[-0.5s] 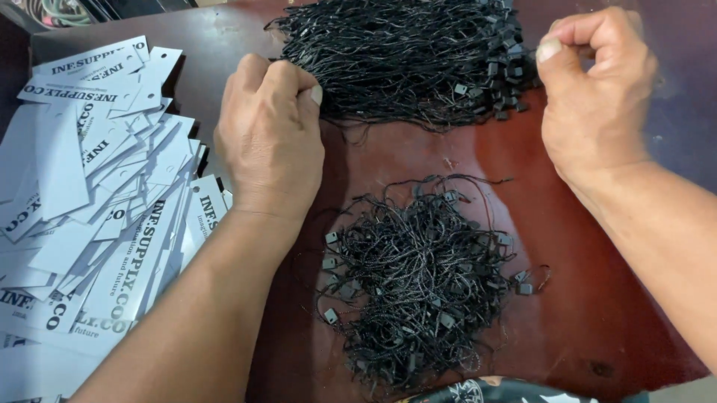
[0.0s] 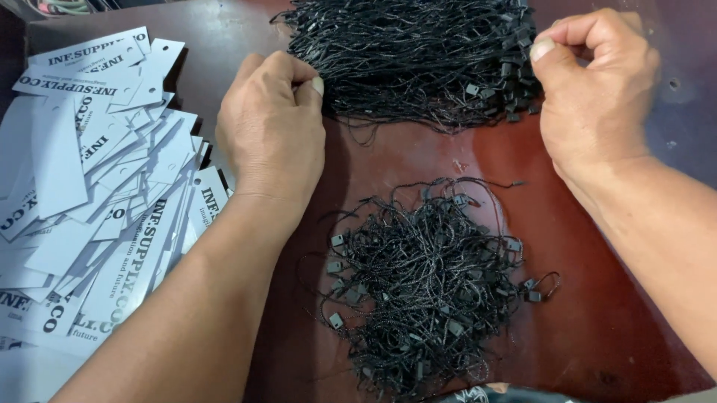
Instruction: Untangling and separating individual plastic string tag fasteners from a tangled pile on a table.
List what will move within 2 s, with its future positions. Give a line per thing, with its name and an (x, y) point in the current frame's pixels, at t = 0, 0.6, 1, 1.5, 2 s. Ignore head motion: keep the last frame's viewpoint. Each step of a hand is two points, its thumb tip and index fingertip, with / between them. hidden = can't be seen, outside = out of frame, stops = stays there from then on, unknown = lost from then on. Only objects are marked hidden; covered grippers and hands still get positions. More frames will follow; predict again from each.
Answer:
black string tag fastener: (537, 291) (537, 291) (523, 280) (517, 231) (499, 231)
left hand: (303, 81)/(314, 92) (350, 156)/(374, 118) (461, 240)/(453, 234) (461, 241)/(455, 229) (515, 255)/(501, 208)
right hand: (544, 45)/(544, 43) (579, 160)/(569, 138) (524, 284)/(527, 274) (528, 227)/(512, 214) (502, 236)/(498, 227)

